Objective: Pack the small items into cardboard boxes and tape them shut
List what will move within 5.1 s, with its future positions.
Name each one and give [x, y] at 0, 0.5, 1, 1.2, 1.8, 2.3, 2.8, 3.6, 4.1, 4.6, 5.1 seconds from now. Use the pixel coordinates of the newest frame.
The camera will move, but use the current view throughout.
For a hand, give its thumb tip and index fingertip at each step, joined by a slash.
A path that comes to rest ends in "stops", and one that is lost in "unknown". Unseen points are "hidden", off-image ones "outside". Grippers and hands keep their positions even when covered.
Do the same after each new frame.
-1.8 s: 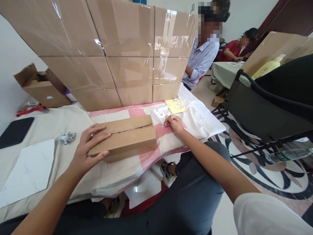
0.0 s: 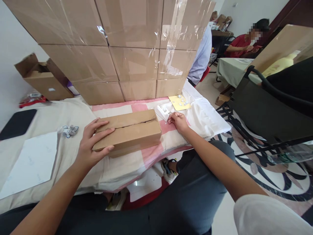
strip of clear tape: [168, 120] [167, 121] [165, 119] [162, 122] [150, 135] [125, 164] [124, 166] [123, 162] [117, 162] [111, 175] [95, 147]
left hand: [112, 142]/[113, 130] [112, 141]/[114, 130] [114, 141]/[115, 129] [115, 143]/[115, 130] [114, 152]/[107, 142] [120, 162]/[116, 156] [116, 159]/[117, 159] [116, 164]/[114, 164] [106, 163]/[106, 164] [82, 182]/[88, 187] [93, 144]/[93, 146]
right hand: [169, 115]/[174, 120] [167, 117]/[171, 122] [167, 113]/[176, 121] [164, 115]/[175, 124] [150, 139]/[157, 145] [133, 172]/[132, 172] [131, 170]/[129, 170] [133, 161]/[127, 161] [128, 162]/[126, 155] [130, 161]/[125, 154] [116, 137]/[115, 121]

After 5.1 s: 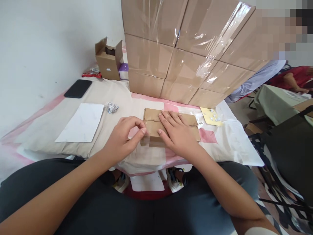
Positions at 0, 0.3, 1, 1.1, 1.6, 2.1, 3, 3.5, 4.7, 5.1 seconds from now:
strip of clear tape: [146, 133] [146, 121] [143, 119] [143, 118] [147, 123] [147, 122] [147, 123] [147, 120] [149, 120] [151, 120]
left hand: [146, 129]/[144, 131] [144, 124]/[141, 123] [145, 121]/[138, 116] [145, 120]/[137, 113] [148, 126]/[147, 116] [148, 126]/[146, 114] [148, 127]/[151, 115] [148, 124]/[148, 112] [148, 117]/[149, 108] [151, 116]/[151, 108]

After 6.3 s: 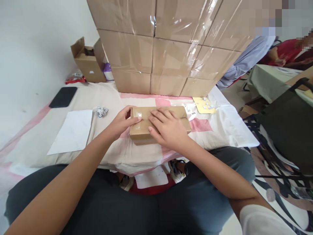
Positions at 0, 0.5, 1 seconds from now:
plain cardboard box: [159, 124] [153, 125] [151, 131]
left hand: [143, 118]/[138, 112] [134, 111]/[133, 111] [119, 114]/[118, 115]
right hand: [149, 128]/[148, 118] [217, 105]/[212, 104] [206, 110]/[204, 110]

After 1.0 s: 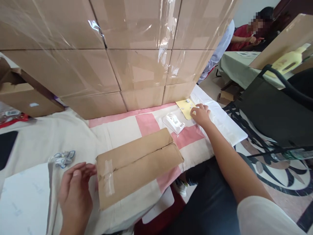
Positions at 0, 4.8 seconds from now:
plain cardboard box: [138, 166] [211, 99]
left hand: [85, 166]/[85, 165] [108, 167]/[110, 160]
right hand: [192, 114]/[190, 114] [228, 115]/[238, 99]

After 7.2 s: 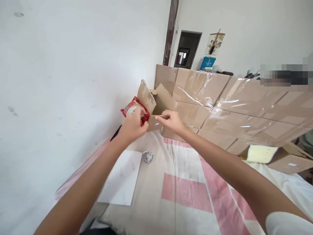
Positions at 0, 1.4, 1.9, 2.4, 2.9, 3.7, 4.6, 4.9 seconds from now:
cardboard box with black print: [156, 110] [250, 191] [292, 232] outside outside outside [284, 234] [270, 222]
red snack packet: hidden outside [272, 169] [271, 196] [254, 188] [235, 194] [241, 205] [241, 205]
right hand: [156, 118]/[165, 122] [265, 205]/[267, 218] outside/[281, 232] outside/[297, 232] outside outside/[305, 234] outside/[281, 213] outside/[278, 211]

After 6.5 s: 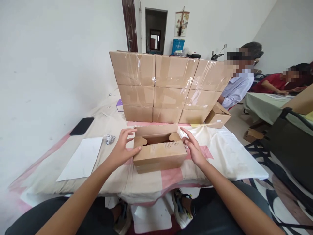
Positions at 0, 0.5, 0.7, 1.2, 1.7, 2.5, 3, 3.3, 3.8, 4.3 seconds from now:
left hand: [140, 146]/[137, 133] [149, 158]/[151, 149] [152, 161]/[154, 149] [151, 161]/[153, 150] stops
right hand: [184, 140]/[181, 130] [182, 145]/[175, 145] [186, 141]/[180, 138] [190, 136]/[189, 140] [187, 135]/[189, 137] [185, 135]/[191, 139] [186, 137]/[195, 140] [188, 140]/[193, 142] [187, 140]/[192, 142] [190, 141]/[193, 142]

